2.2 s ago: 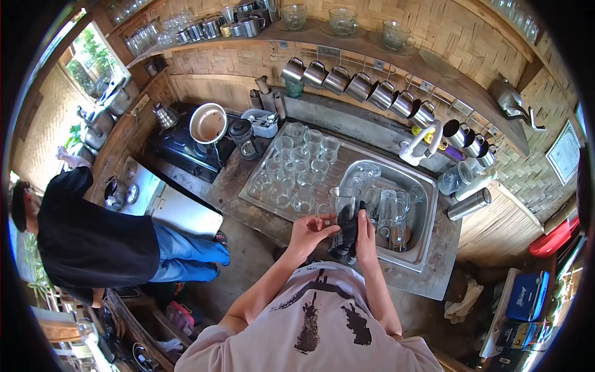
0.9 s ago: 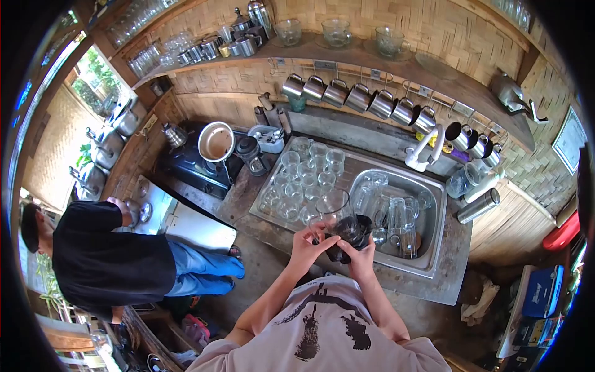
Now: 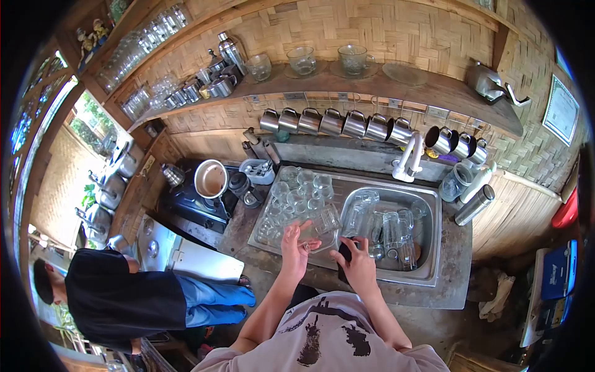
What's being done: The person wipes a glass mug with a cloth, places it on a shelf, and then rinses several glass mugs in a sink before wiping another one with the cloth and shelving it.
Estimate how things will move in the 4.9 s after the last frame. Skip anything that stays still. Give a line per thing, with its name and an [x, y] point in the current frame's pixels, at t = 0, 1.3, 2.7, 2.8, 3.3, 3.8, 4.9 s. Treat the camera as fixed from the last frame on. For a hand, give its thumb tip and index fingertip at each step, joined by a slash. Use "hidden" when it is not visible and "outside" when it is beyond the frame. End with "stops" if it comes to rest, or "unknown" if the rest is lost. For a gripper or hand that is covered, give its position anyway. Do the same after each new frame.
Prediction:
clear glass mug with handle: [322, 230] [201, 131] [190, 8] [190, 8] [183, 12] [184, 11] hidden
dark striped cloth: [346, 259] [225, 180] [224, 10] [224, 9] [215, 10] [218, 12] [218, 88]
left hand: [294, 228]/[299, 223] [197, 177]/[196, 168] [163, 36]/[164, 31] [164, 36]/[164, 31] [163, 37]/[165, 31] [164, 37]/[166, 31] [208, 154]/[205, 144]
right hand: [337, 251]/[346, 240] [211, 134]/[216, 137] [197, 2]/outside [196, 3]/outside [189, 2]/[195, 3] [191, 14]/[206, 3] [201, 44]/[222, 21]

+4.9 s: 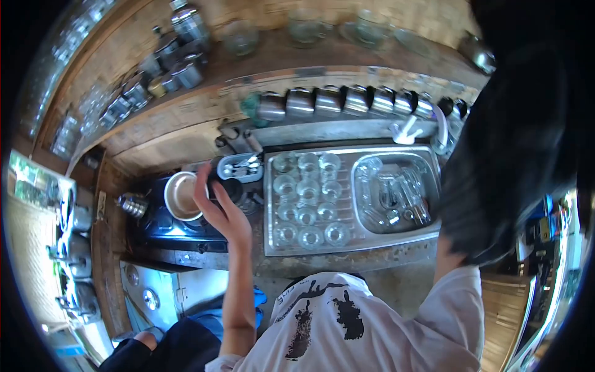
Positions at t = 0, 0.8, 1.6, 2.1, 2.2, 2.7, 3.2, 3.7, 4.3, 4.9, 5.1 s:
dark striped cloth: [511, 149] [416, 225] [426, 233] [430, 235] [431, 233] [428, 232] [444, 224] [443, 221] [411, 233] [421, 209] [415, 205]
clear glass mug with handle: hidden [400, 190] [400, 190] [400, 190] [400, 190] [400, 189] [404, 199] [401, 205] [389, 229] [394, 205] [383, 207]
left hand: [217, 183]/[203, 169] [377, 231]/[374, 222] [389, 208]/[385, 197] [407, 197]/[415, 191] [407, 197]/[415, 191] [401, 205]/[413, 190] [406, 187]/[410, 197] [395, 193]/[414, 201] [389, 211]/[402, 218] [407, 210]/[397, 201] [391, 208]/[386, 202]

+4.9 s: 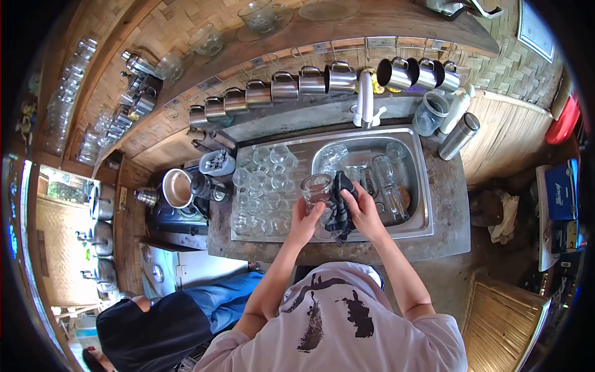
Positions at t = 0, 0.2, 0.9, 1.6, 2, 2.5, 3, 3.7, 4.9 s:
dark striped cloth: [341, 205] [330, 199] [315, 204] [297, 211] [286, 212] [303, 215] [317, 221] [301, 225] [333, 212]
clear glass mug with handle: [320, 197] [308, 200] [293, 193] [282, 193] [271, 193] [287, 203] [299, 200] [293, 203] [293, 208]
left hand: [321, 204]/[320, 194] [302, 201]/[306, 194] [276, 195]/[296, 186] [268, 202]/[288, 189] [259, 207]/[277, 192] [272, 210]/[289, 197] [281, 198]/[297, 191] [300, 211]/[291, 189] [294, 223]/[285, 185]
right hand: [340, 192]/[337, 191] [332, 196]/[333, 188] [304, 234]/[308, 214] [292, 240]/[294, 222] [278, 240]/[283, 219] [307, 206]/[308, 194] [320, 208]/[318, 206] [306, 234]/[309, 209] [327, 230]/[320, 215]

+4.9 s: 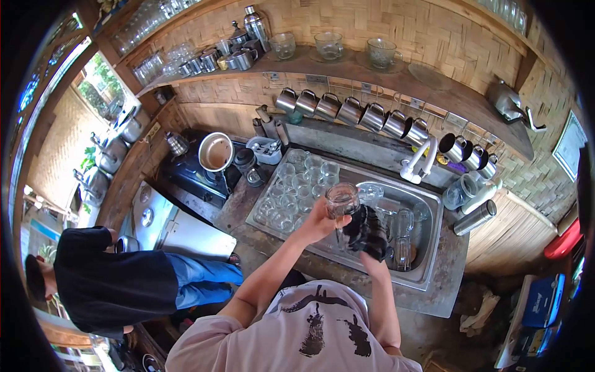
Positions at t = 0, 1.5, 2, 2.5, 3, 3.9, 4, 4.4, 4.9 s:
dark striped cloth: [366, 232] [358, 230] [364, 222] [364, 223] [363, 221] [367, 225] [365, 221] [365, 219] [356, 226]
clear glass mug with handle: [344, 212] [356, 200] [345, 196] [333, 195] [331, 198] [337, 196] [337, 195] [334, 199] [334, 208]
left hand: [350, 220]/[351, 189] [364, 202]/[364, 177] [350, 194]/[346, 173] [341, 195]/[333, 172] [332, 192]/[332, 175] [338, 202]/[332, 176] [344, 207]/[333, 174] [338, 201]/[323, 178] [346, 222]/[331, 186]
right hand: [355, 245]/[354, 231] [370, 214]/[360, 210] [370, 219]/[360, 212] [368, 220]/[363, 217] [352, 230]/[357, 222] [345, 233]/[349, 224] [349, 230]/[354, 223] [345, 230]/[348, 225] [361, 218]/[357, 221]

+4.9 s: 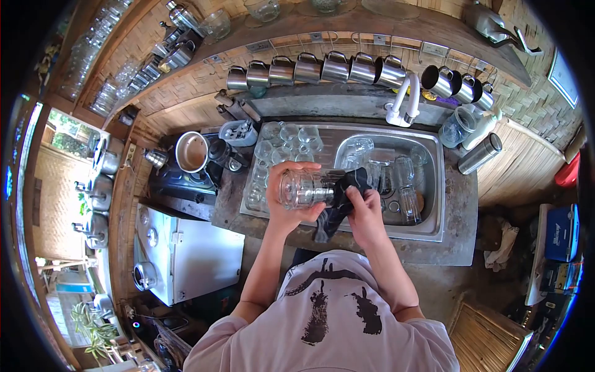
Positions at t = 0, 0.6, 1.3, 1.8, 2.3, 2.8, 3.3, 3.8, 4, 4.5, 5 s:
dark striped cloth: [342, 200] [349, 197] [354, 202] [362, 193] [365, 198] [357, 199] [342, 215] [350, 202] [339, 208] [341, 203] [329, 204]
clear glass mug with handle: [308, 189] [300, 194] [303, 191] [319, 185] [316, 192] [308, 193] [312, 206] [301, 198] [305, 204] [302, 201] [295, 198]
left hand: [326, 201]/[297, 164] [315, 208]/[282, 167] [309, 197]/[282, 163] [314, 192]/[300, 154] [312, 196]/[304, 174] [294, 188]/[293, 179] [320, 215]/[306, 190] [290, 187]/[295, 181] [311, 204]/[298, 186] [277, 182]/[290, 185] [291, 192]/[283, 184]
right hand: [346, 189]/[343, 193] [337, 211]/[335, 202] [344, 214]/[336, 204] [365, 192]/[356, 189] [361, 205]/[354, 196] [342, 213]/[335, 206] [357, 181]/[344, 190] [331, 217]/[331, 207] [351, 183]/[338, 191] [314, 225]/[314, 210] [324, 201]/[322, 202]

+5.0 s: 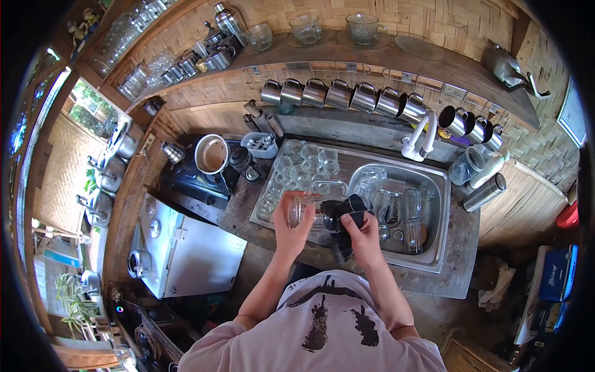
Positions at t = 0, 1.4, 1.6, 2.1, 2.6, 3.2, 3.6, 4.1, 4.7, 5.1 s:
dark striped cloth: [344, 220] [355, 230] [340, 233] [362, 216] [365, 220] [353, 222] [352, 225] [351, 223] [362, 208] [343, 229]
clear glass mug with handle: [314, 210] [314, 212] [313, 220] [326, 204] [335, 202] [323, 206] [335, 201] [334, 198] [302, 187] [318, 201]
left hand: [312, 204]/[305, 196] [305, 205]/[302, 199] [313, 213]/[307, 202] [321, 198]/[318, 195] [339, 209]/[336, 184] [323, 202]/[314, 184] [329, 207]/[322, 198] [336, 220]/[324, 202] [311, 208]/[301, 217] [320, 219]/[308, 222]
right hand: [341, 217]/[338, 218] [338, 238]/[343, 230] [355, 216]/[343, 218] [351, 221]/[350, 219] [367, 205]/[359, 210] [359, 211]/[350, 213] [369, 212]/[356, 209] [366, 209]/[354, 217] [344, 221]/[352, 225] [349, 216]/[351, 208]

